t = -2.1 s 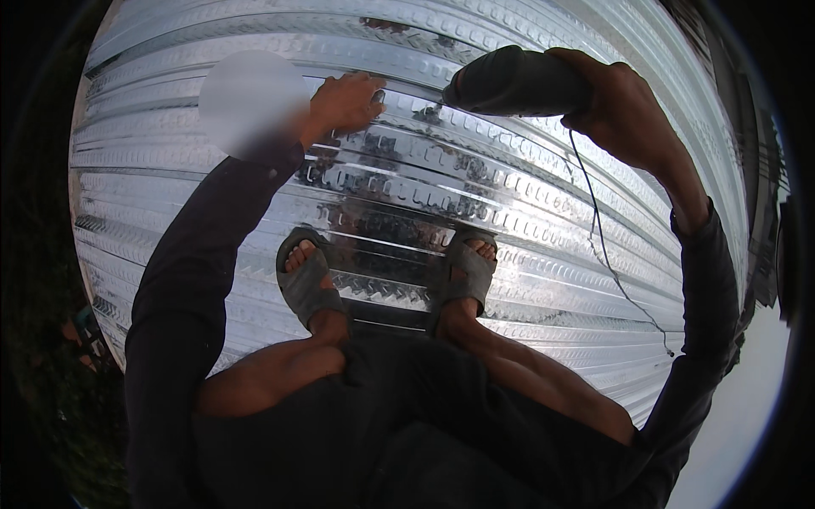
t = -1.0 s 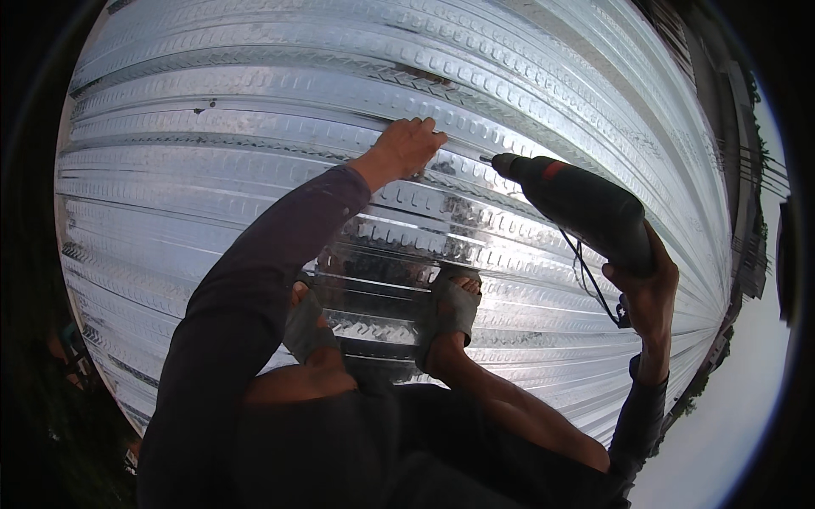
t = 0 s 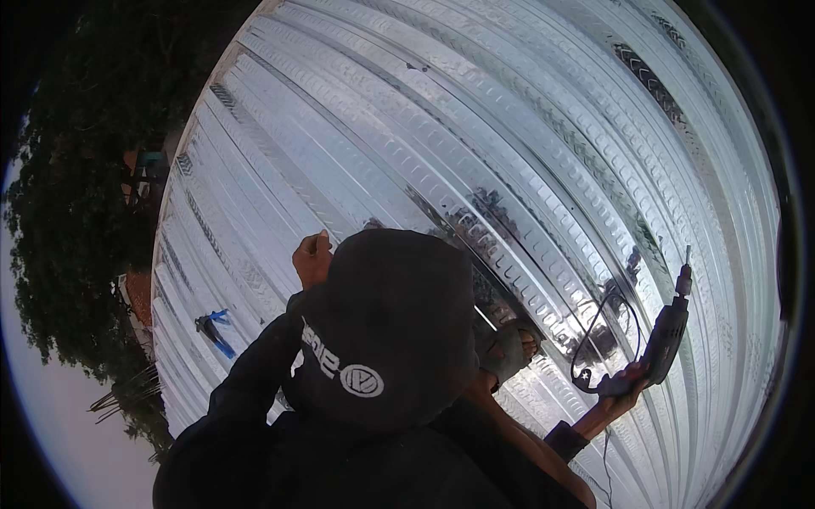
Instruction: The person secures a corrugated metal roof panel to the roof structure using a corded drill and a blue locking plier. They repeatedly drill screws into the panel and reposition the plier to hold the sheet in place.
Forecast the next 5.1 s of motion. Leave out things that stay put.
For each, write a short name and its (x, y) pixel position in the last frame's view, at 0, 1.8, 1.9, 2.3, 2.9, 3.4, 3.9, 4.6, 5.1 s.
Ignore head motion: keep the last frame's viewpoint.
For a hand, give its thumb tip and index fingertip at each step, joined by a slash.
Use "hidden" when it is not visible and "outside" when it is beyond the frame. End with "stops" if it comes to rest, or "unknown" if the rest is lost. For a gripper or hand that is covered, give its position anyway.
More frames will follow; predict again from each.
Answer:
black corded electric drill: (666, 336) hidden hidden hidden hidden hidden hidden (623, 247) (646, 261)
blue-handled rivet pliers: (211, 331) (211, 331) (211, 331) (211, 331) (211, 331) (211, 331) (211, 331) (191, 241) (628, 236)
left hand: (325, 232)/(328, 239) (317, 414)/(317, 413) (342, 386)/(340, 390) (336, 416)/(339, 417) (333, 399)/(335, 403) (323, 395)/(326, 402) (241, 311)/(242, 310) (229, 248)/(231, 244) (545, 313)/(552, 310)
right hand: (647, 382)/(646, 363) (618, 293)/(618, 291) (637, 287)/(637, 283) (630, 296)/(633, 294) (632, 293)/(637, 292) (631, 272)/(640, 271) (649, 269)/(660, 267) (608, 242)/(618, 228) (629, 249)/(649, 238)

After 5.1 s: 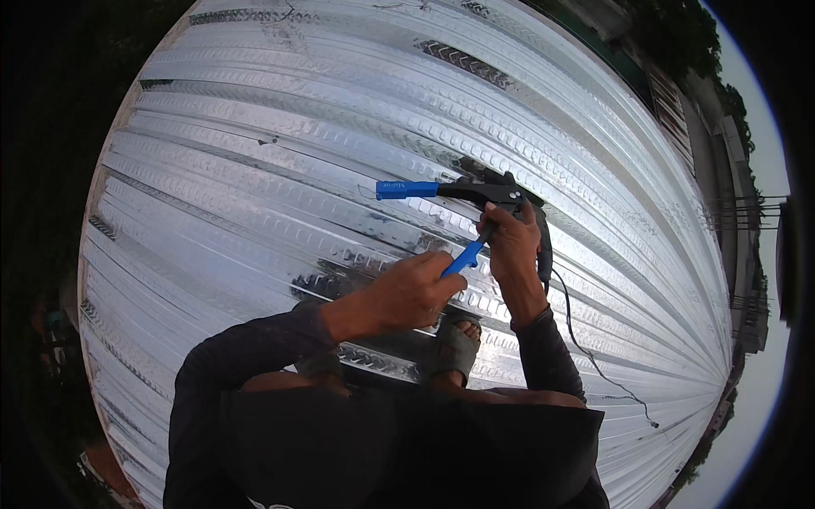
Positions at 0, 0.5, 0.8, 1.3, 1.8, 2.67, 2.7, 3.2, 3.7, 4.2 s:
blue-handled rivet pliers: (484, 197) (527, 276) (497, 258) (484, 262) (478, 229) (483, 240) (482, 239) (476, 233) (468, 225) (466, 221)
small silver rivet: hidden (441, 234) (443, 234) (444, 237) (432, 197) (442, 218) (441, 218) (442, 212) hidden hidden
left hand: (451, 294)/(454, 288) (434, 238)/(436, 236) (435, 232)/(434, 232) (438, 239)/(439, 238) (440, 202)/(430, 197) (433, 221)/(432, 218) (435, 221)/(433, 219) (437, 213)/(440, 211) (440, 205)/(441, 204) (434, 220)/(443, 201)
right hand: (491, 207)/(505, 189) (537, 290)/(532, 259) (504, 267)/(496, 251) (496, 268)/(487, 260) (489, 228)/(480, 221) (493, 242)/(487, 233) (493, 242)/(486, 235) (485, 236)/(476, 229) (475, 227)/(471, 223) (472, 223)/(470, 221)

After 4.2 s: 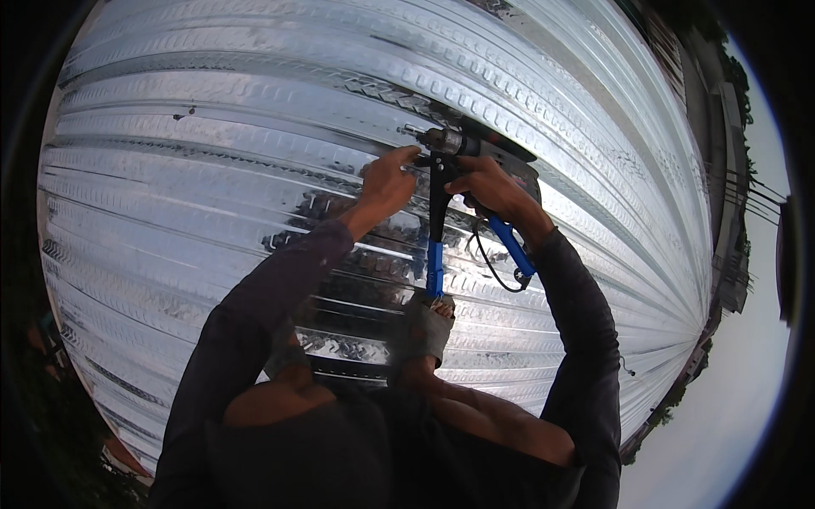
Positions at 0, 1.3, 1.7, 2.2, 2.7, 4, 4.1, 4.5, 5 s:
blue-handled rivet pliers: (443, 186) (442, 192) (426, 196) (435, 195) (427, 193) stops
left hand: (402, 177)/(414, 150) (425, 229)/(426, 239) (417, 242)/(431, 265) (427, 247)/(441, 270) (425, 255)/(440, 263) (424, 262)/(438, 264) (426, 262)/(440, 263) (426, 264)/(436, 267) (429, 259)/(437, 270)
right hand: (450, 187)/(448, 182) (453, 187)/(456, 195) (414, 183)/(424, 180) (418, 228)/(445, 216) (408, 214)/(438, 206) (407, 212)/(426, 225) (410, 210)/(426, 223) (406, 212)/(433, 202) (427, 208)/(449, 216)

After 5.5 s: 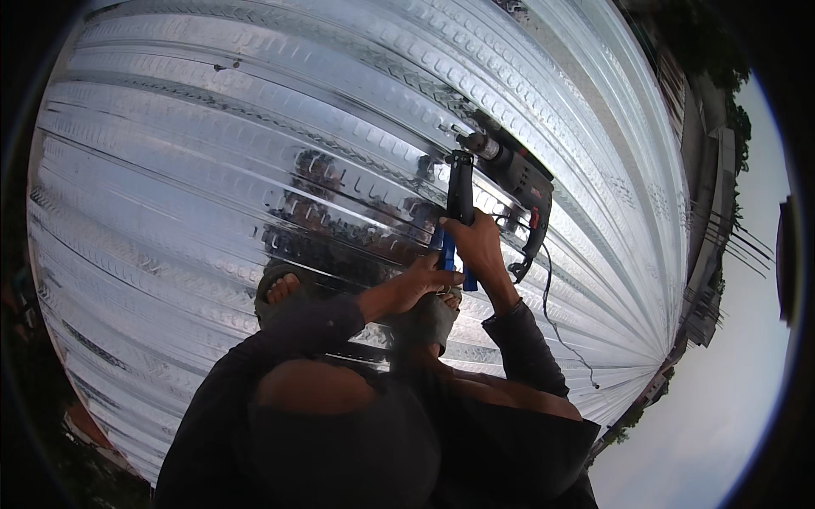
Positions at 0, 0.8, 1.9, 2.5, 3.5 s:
blue-handled rivet pliers: (461, 190) (458, 189) (466, 189) (361, 252) (385, 248)
left hand: (452, 267)/(459, 261) (465, 290)/(463, 276) (464, 287)/(458, 278) (369, 327)/(362, 321) (375, 311)/(351, 309)
right hand: (446, 216)/(457, 220) (442, 216)/(452, 221) (445, 244)/(451, 236) (424, 275)/(428, 270) (548, 206)/(561, 207)

